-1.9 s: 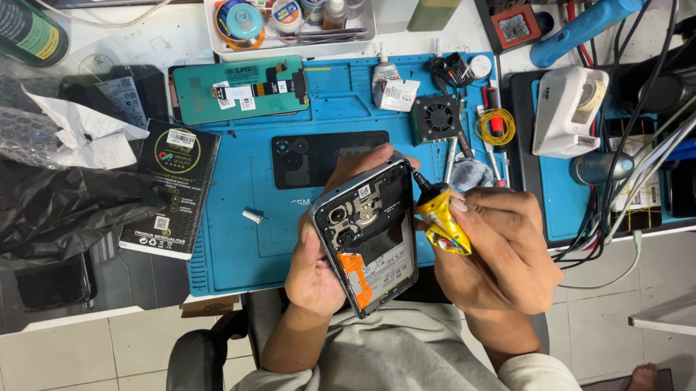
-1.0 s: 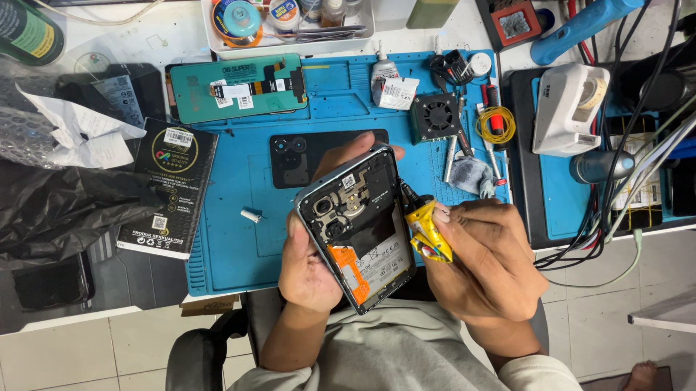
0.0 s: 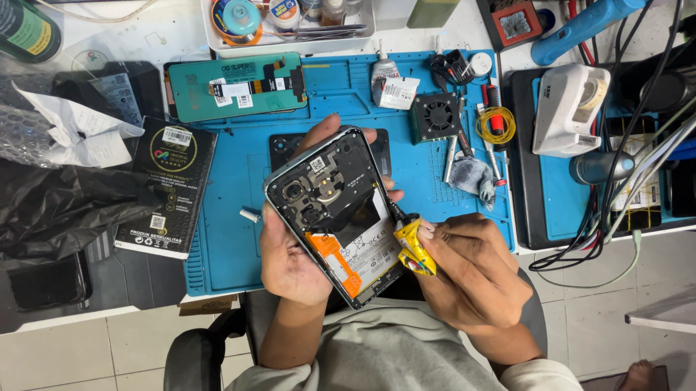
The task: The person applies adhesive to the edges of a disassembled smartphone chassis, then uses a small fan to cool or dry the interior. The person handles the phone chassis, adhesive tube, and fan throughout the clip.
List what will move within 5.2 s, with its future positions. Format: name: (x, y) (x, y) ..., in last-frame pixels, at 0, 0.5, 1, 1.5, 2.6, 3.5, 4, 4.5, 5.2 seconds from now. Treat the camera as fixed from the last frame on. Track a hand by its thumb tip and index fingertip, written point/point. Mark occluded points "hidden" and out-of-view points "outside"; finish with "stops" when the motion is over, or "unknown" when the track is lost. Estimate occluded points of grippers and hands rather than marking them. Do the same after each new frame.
open smartphone chassis: (337, 217) (330, 211) (321, 203) (317, 201) (305, 193) (296, 197) (295, 196) (305, 199) (434, 272)
yellow adhesive tube: (412, 245) (413, 250) (414, 257) (418, 263) (426, 268) (433, 274) (431, 277) (472, 269) (563, 249)
left hand: (260, 203)/(331, 129) (250, 198)/(322, 126) (237, 199)/(302, 121) (228, 199)/(288, 117) (211, 209)/(261, 118) (195, 219)/(246, 125) (193, 219)/(243, 122) (196, 210)/(247, 125) (384, 270)/(321, 193)
right hand: (410, 249)/(428, 228) (411, 256)/(428, 234) (413, 260)/(430, 242) (419, 265)/(433, 248) (425, 274)/(440, 249) (428, 280)/(446, 253) (421, 285)/(443, 257) (453, 269)/(480, 250) (560, 253)/(570, 242)

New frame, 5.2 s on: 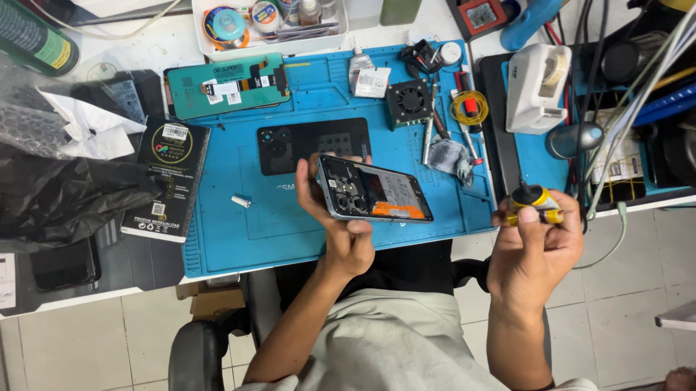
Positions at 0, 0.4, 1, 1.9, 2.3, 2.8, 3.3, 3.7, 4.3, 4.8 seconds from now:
open smartphone chassis: (372, 191) (370, 210) (352, 216) stops
yellow adhesive tube: (533, 206) (533, 219) (478, 192) (351, 163) (366, 162) (380, 162) (381, 163) (391, 169) (376, 171) (379, 139)
small white tube cap: (241, 201) (241, 201) (241, 201) (250, 197) (316, 172) hidden hidden hidden hidden (343, 149)
left hand: (358, 227)/(300, 165) (354, 239)/(291, 183) (326, 252)/(280, 175) (260, 204)/(253, 191) (303, 189)/(297, 171) (315, 192)/(311, 164) (314, 191)/(313, 164) (317, 188)/(313, 161) (321, 177)/(320, 150) (327, 166)/(333, 147)
right hand: (529, 209)/(540, 199) (528, 223)/(544, 209) (470, 198)/(489, 178) (351, 183)/(347, 158) (374, 175)/(361, 155) (388, 180)/(376, 157) (390, 179)/(376, 157) (381, 187)/(389, 165) (359, 183)/(368, 162) (369, 156)/(365, 136)

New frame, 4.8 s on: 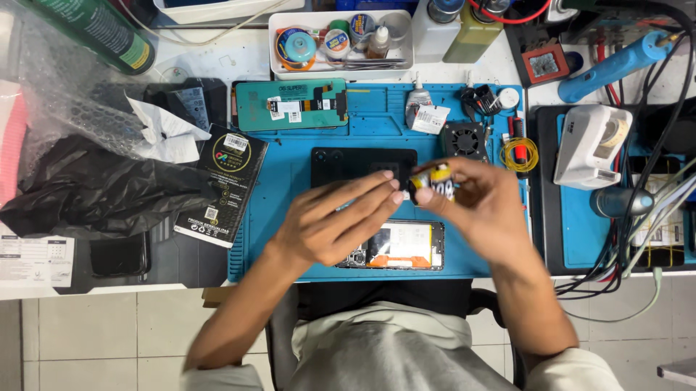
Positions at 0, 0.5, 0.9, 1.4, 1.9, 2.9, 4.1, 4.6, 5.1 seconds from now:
open smartphone chassis: (391, 244) (391, 244) (391, 244) (391, 244) (387, 243) (374, 265) (381, 308) (380, 309) (387, 313)
yellow adhesive tube: (433, 182) (405, 173) (381, 192) (379, 112) (390, 100) stops
small white tube cap: (403, 195) (371, 181) (362, 187) (363, 120) (367, 109) stops
left hand: (383, 206)/(393, 191) (362, 188)/(363, 171) (361, 188)/(356, 200) (338, 287)/(325, 184) (342, 275)/(326, 189) (322, 189)/(398, 173) (333, 208)/(415, 208) (333, 212)/(415, 209) (337, 213)/(421, 221)
right hand: (420, 197)/(417, 174) (399, 190)/(397, 155) (381, 196)/(370, 179) (379, 117)/(373, 94) (385, 193)/(396, 103) (459, 334)/(477, 200) (450, 386)/(437, 251) outside/(432, 302) (488, 385)/(454, 239)

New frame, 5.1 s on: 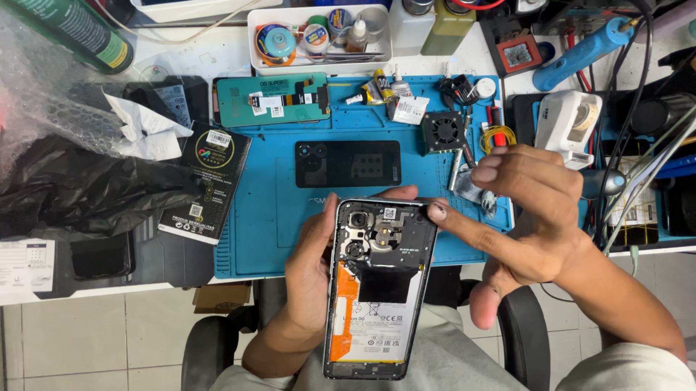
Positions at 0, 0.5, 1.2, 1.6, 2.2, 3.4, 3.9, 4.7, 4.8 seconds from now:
open smartphone chassis: (377, 289) (377, 281) (362, 249) (347, 230) (316, 213) (282, 208) (291, 205) (339, 211) (358, 225)
left hand: (324, 192)/(405, 197) (326, 186)/(411, 181) (298, 161)/(364, 127) (270, 150)/(334, 108) (210, 186)/(261, 121) (165, 238)/(188, 139) (173, 212)/(215, 129) (212, 224)/(282, 136) (202, 202)/(307, 153)
right hand: (477, 346)/(437, 210) (455, 375)/(429, 247) outside/(415, 281) outside/(417, 285) (426, 362)/(422, 254) outside/(379, 288) (437, 340)/(412, 241) (396, 291)/(527, 175) (417, 290)/(553, 170)

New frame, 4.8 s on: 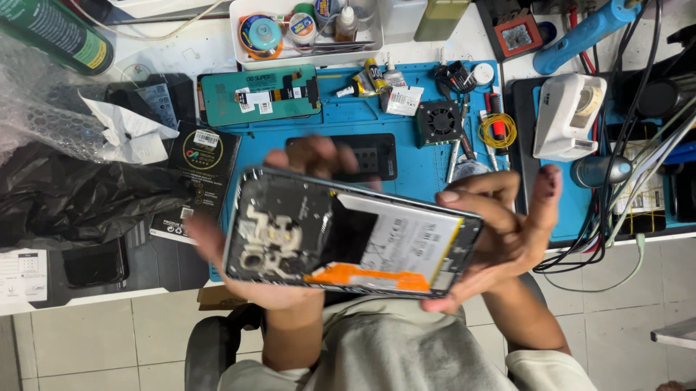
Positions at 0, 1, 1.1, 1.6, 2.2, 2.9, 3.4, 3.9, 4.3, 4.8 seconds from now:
open smartphone chassis: (350, 234) (361, 217) (362, 218) (369, 215) (364, 211) (366, 216) (368, 222) (375, 204) (368, 190) (359, 195)
left hand: (185, 216)/(291, 164) (271, 224)/(344, 209) (275, 227)/(347, 212) (290, 248)/(349, 227) (282, 239)/(343, 220) (283, 238)/(344, 217) (278, 233)/(347, 214) (282, 233)/(364, 210) (276, 233)/(363, 210) (282, 246)/(355, 214)
right hand: (414, 296)/(556, 173) (427, 244)/(456, 170) (426, 244)/(454, 169) (415, 304)/(429, 203) (424, 373)/(406, 291) (453, 277)/(487, 194) (456, 292)/(486, 222) (438, 347)/(457, 248) (441, 387)/(442, 293) (416, 377)/(451, 330)

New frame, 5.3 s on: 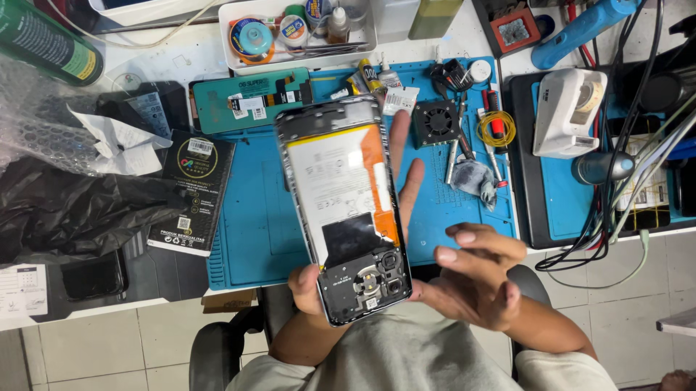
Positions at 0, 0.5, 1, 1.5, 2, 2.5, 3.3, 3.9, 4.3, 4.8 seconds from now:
open smartphone chassis: (344, 210) (313, 210) (294, 229) (286, 235) (288, 229) (291, 227) (276, 257) (259, 297) (270, 228) (285, 209)
left hand: (313, 266)/(348, 119) (235, 240)/(282, 143) (225, 274)/(252, 168) (224, 291)/(238, 181) (222, 273)/(241, 172) (220, 270)/(241, 167) (222, 323)/(226, 204) (213, 328)/(177, 244) (208, 283)/(226, 182) (215, 240)/(246, 151)
right hand: (399, 293)/(509, 287) (418, 260)/(521, 275) (403, 251)/(466, 263) (398, 288)/(439, 307) (437, 326)/(411, 274) (422, 250)/(497, 288) (397, 284)/(450, 300) (405, 302)/(465, 285) (397, 319)/(459, 342) (414, 273)/(417, 259)

